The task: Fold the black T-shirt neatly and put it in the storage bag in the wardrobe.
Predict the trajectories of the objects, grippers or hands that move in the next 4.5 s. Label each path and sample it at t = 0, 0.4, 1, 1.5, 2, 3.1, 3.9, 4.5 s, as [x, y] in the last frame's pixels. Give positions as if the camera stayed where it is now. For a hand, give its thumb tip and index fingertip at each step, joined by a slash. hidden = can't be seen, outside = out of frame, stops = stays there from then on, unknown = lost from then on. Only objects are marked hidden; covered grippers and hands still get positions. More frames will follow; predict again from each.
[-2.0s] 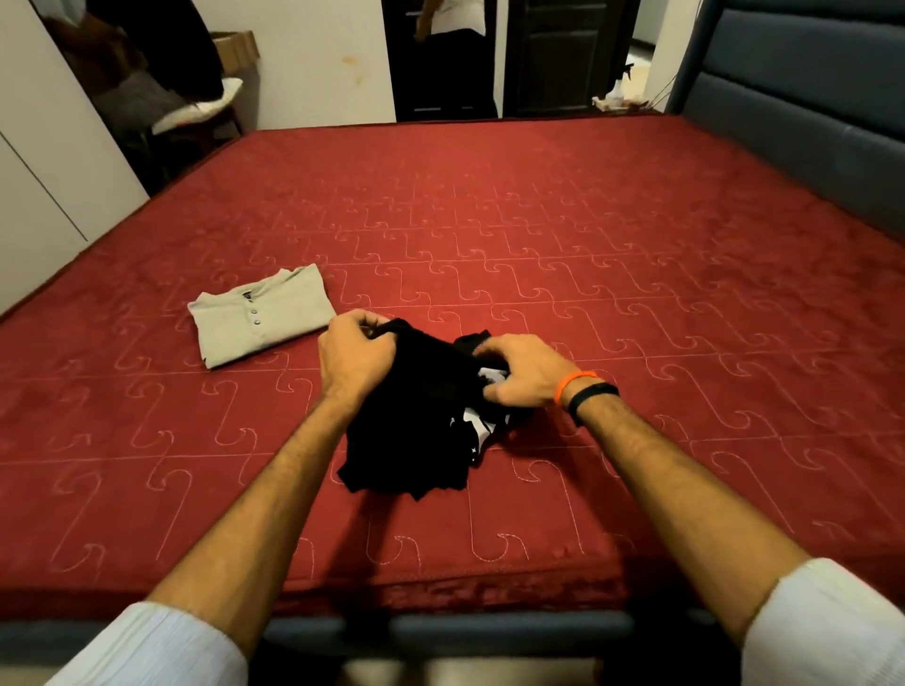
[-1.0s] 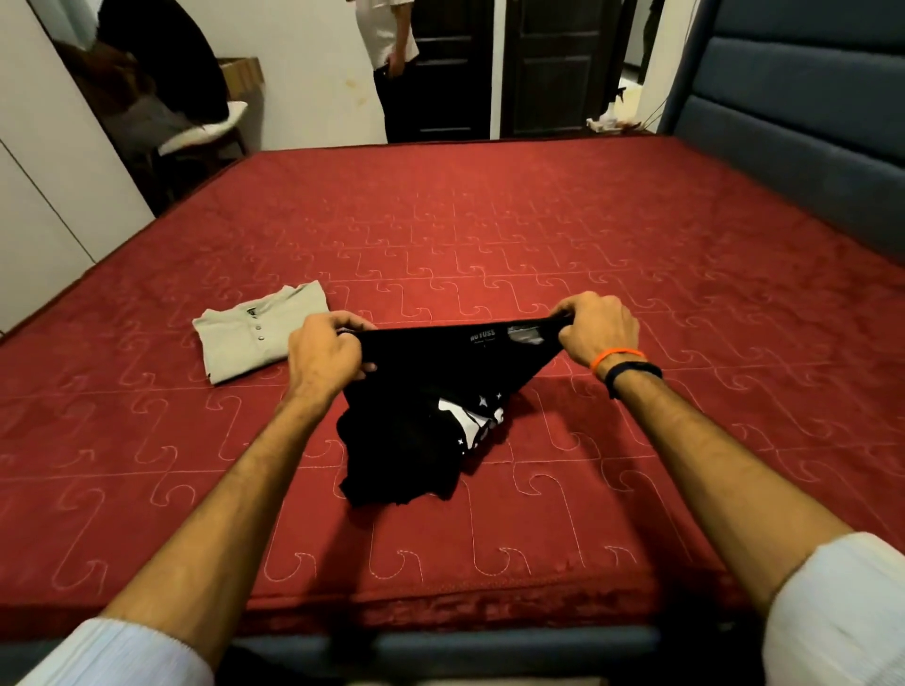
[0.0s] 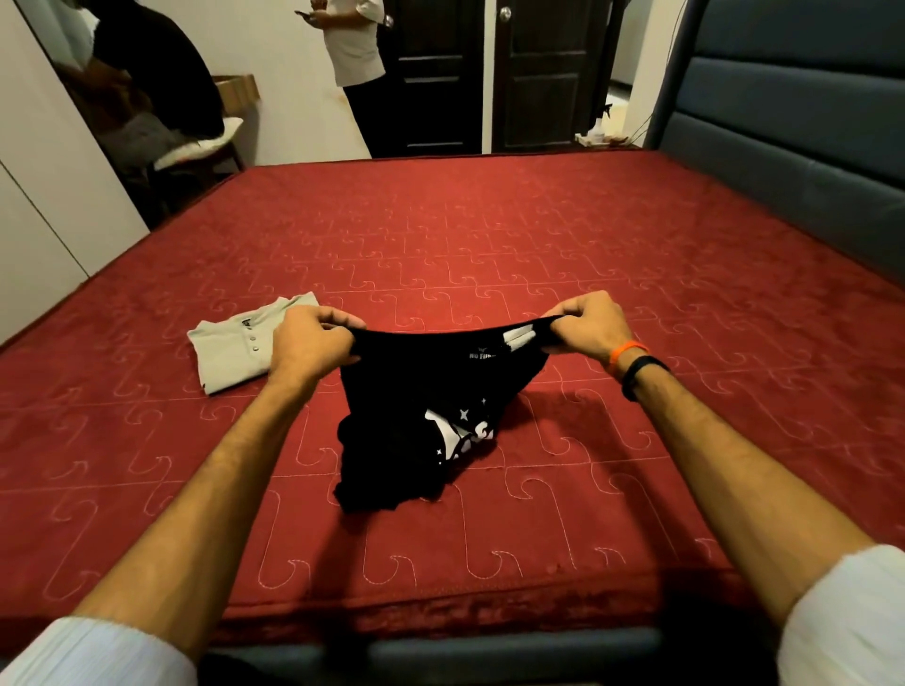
black printed T-shirt: [427, 427] [425, 420] [439, 413] [460, 427] [467, 434] [466, 419] [600, 292] [862, 181]
left hand: [340, 345]/[366, 329] [337, 352]/[355, 331] [380, 295]/[362, 312] [383, 335]/[381, 315] [397, 307]/[384, 316] [398, 315]/[392, 317] [477, 65]/[487, 90] outside
right hand: [556, 335]/[538, 331] [557, 341]/[544, 330] [553, 297]/[558, 299] [593, 283]/[598, 282] [592, 315]/[601, 314] [596, 312]/[588, 304] [862, 57]/[861, 66] outside

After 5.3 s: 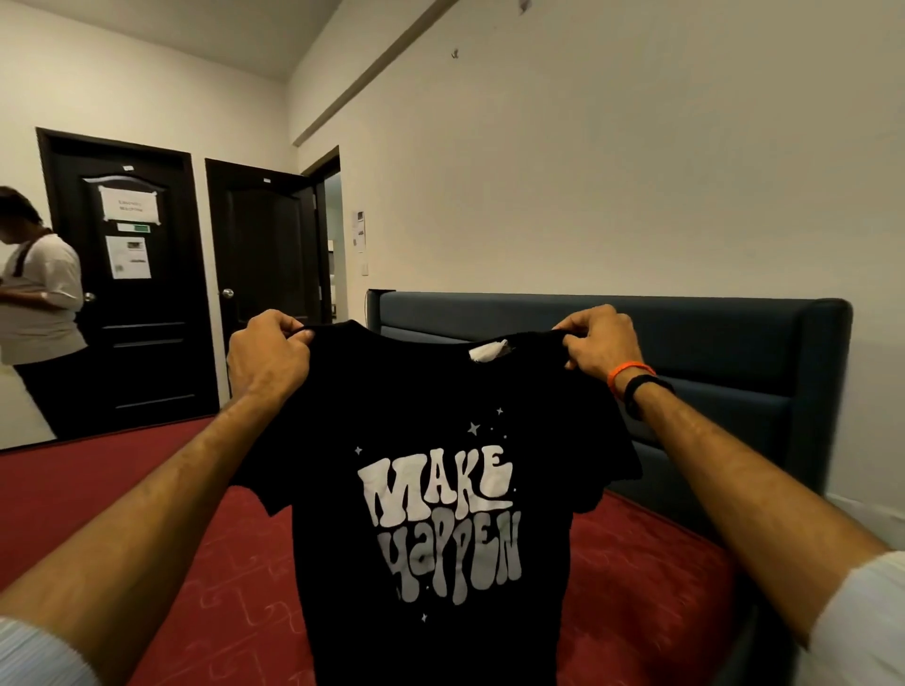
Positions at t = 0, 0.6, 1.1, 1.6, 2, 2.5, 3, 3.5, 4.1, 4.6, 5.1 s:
black printed T-shirt: [441, 523] [434, 527] [436, 533] [439, 538] [436, 519] [438, 507] [432, 514] [430, 528] [471, 418] [418, 604] outside
left hand: [306, 327]/[300, 324] [307, 338]/[307, 336] [308, 350]/[305, 338] [307, 356]/[310, 348] [305, 341]/[303, 334] [291, 319]/[294, 314] [281, 324]/[285, 317] [307, 343]/[305, 344] [336, 316]/[341, 311] [215, 644]/[230, 625] outside
right hand: [569, 340]/[552, 336] [559, 343]/[558, 339] [556, 334]/[560, 329] [548, 343]/[546, 334] [558, 334]/[552, 333] [564, 322]/[559, 318] [556, 323]/[548, 318] [543, 345]/[540, 355] [571, 303]/[563, 301] [461, 648]/[462, 649] outside

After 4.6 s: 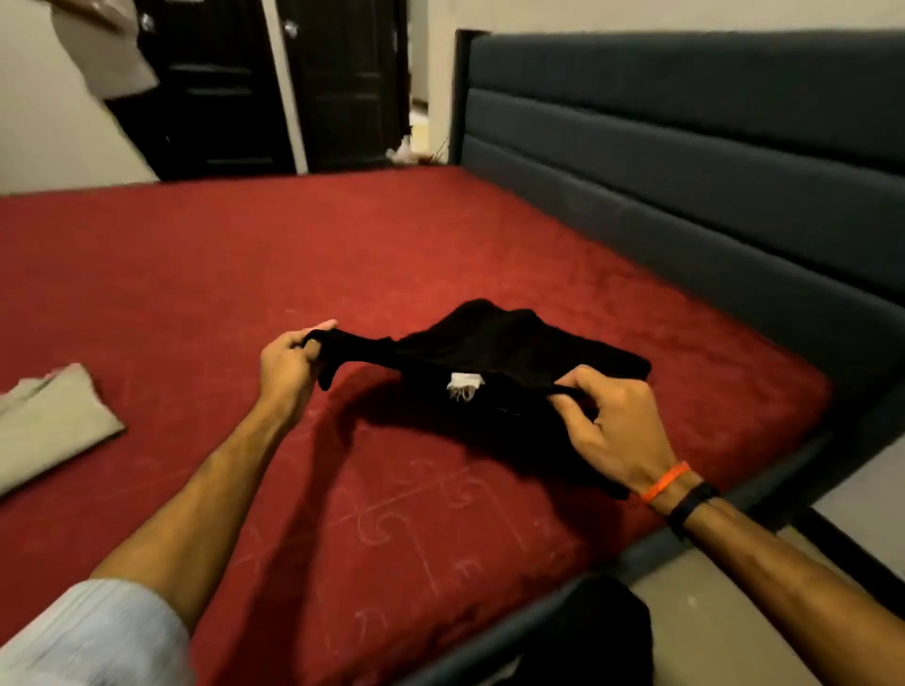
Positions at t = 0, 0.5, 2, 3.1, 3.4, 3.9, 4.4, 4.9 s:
black printed T-shirt: [506, 354] [407, 460] [294, 523] [291, 541] [302, 549] [297, 552] [298, 552] [314, 535]
left hand: [318, 350]/[330, 339] [175, 505]/[185, 481] [85, 553]/[61, 513] [115, 645]/[92, 620] [113, 661]/[89, 632] outside [181, 653]/[178, 641] [364, 679]/[337, 651]
right hand: [556, 393]/[555, 395] [310, 655]/[320, 643] outside outside outside outside outside [387, 643]/[397, 605]

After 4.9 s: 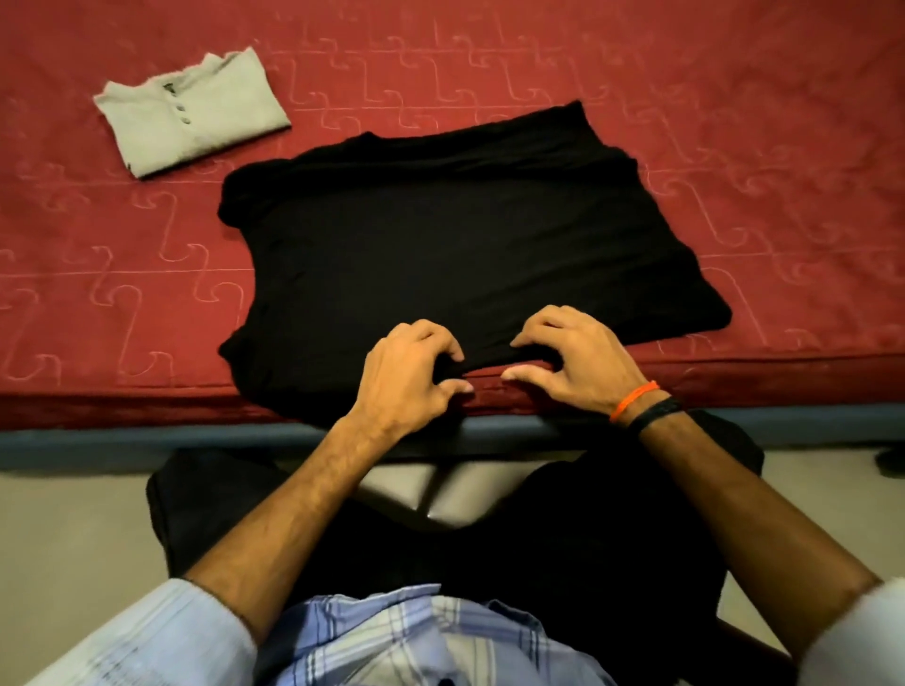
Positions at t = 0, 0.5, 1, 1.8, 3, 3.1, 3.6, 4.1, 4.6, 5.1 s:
left hand: [474, 388]/[455, 359] [453, 362]/[471, 326] [470, 366]/[470, 346] [470, 362]/[472, 353] [467, 385]/[476, 369] [466, 388]/[480, 369] [479, 386]/[486, 373] [479, 377]/[486, 380] [512, 384]/[521, 358] [562, 356]/[546, 349]
right hand: [504, 367]/[516, 347] [501, 354]/[520, 339] [530, 351]/[521, 337] [535, 337]/[531, 336] [538, 359]/[539, 360] [537, 365]/[541, 362] [535, 375]/[532, 364] [544, 367]/[545, 369] [543, 369]/[549, 345] [607, 352]/[598, 332]

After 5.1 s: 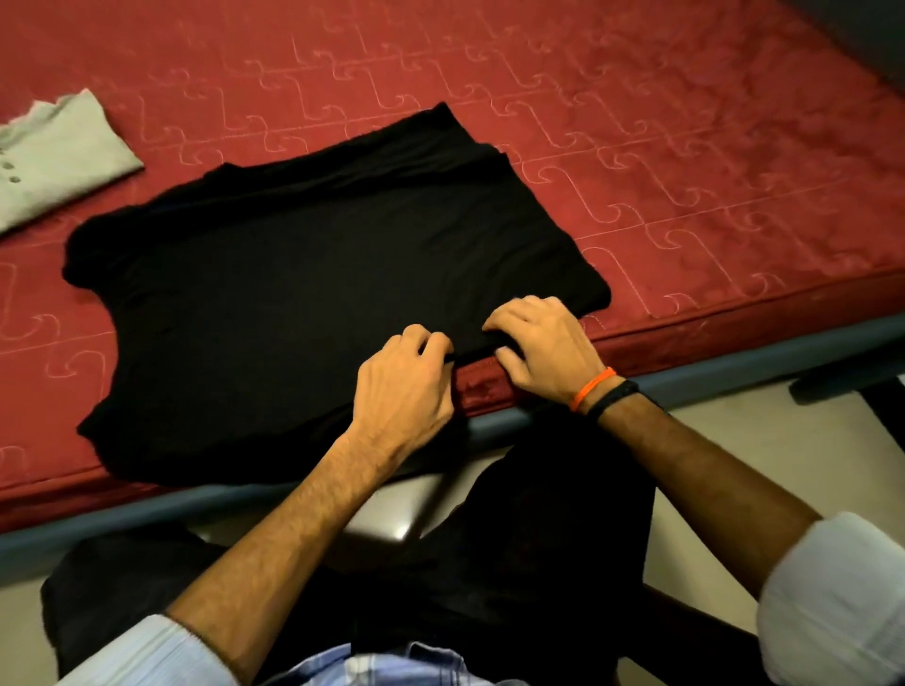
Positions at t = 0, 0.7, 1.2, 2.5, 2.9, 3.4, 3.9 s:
black printed T-shirt: [328, 286] [332, 285] [320, 252] [310, 246] [291, 253] [277, 259] [269, 255]
left hand: [450, 365]/[438, 359] [410, 386]/[404, 372] [361, 273]/[352, 280] [363, 317]/[355, 290] [249, 399]/[237, 381] [152, 491]/[188, 422] [121, 454]/[147, 422]
right hand: [501, 350]/[492, 331] [588, 283]/[565, 266] [525, 209]/[538, 219] [379, 292]/[388, 269] [297, 340]/[319, 325] [274, 347]/[326, 354] [269, 326]/[254, 338]

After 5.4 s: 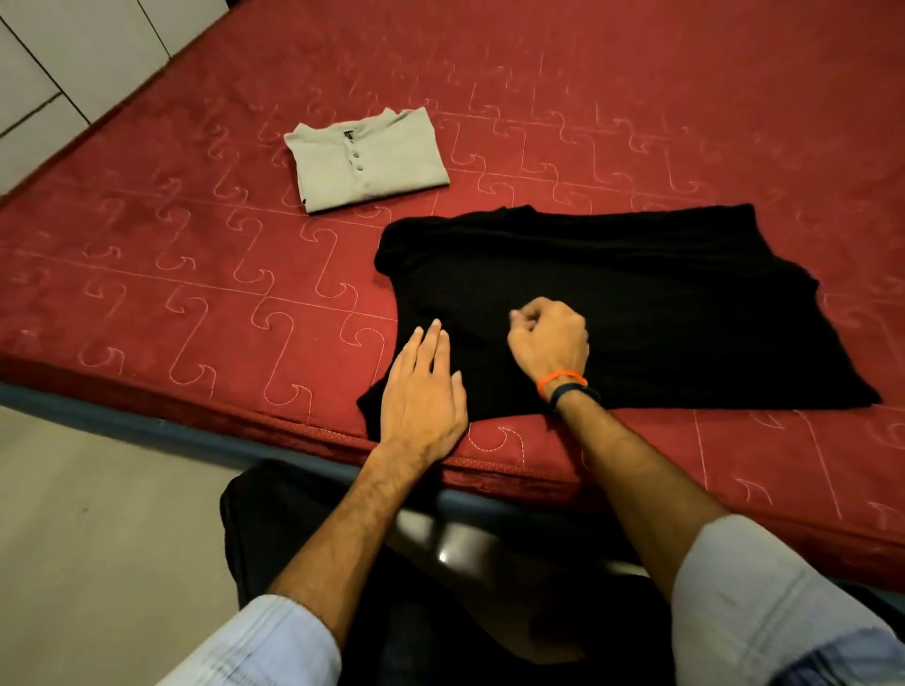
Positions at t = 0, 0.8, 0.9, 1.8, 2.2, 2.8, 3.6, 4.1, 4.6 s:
black printed T-shirt: [601, 311] [598, 315] [598, 315] [598, 315] [598, 315] [589, 325] stops
left hand: [456, 374]/[438, 338] [466, 361]/[431, 319] [464, 361]/[430, 320] [559, 338]/[532, 305] [606, 293]/[584, 270] [614, 231]/[601, 215] [603, 198]/[590, 202] [610, 226]/[600, 222] [583, 196]/[585, 188]
right hand: [518, 312]/[520, 321] [484, 350]/[519, 300] [478, 365]/[505, 313] [617, 357]/[637, 318] [663, 314]/[683, 284] [686, 230]/[691, 214] [700, 208]/[698, 209] [700, 207]/[703, 208] [711, 187]/[708, 190]

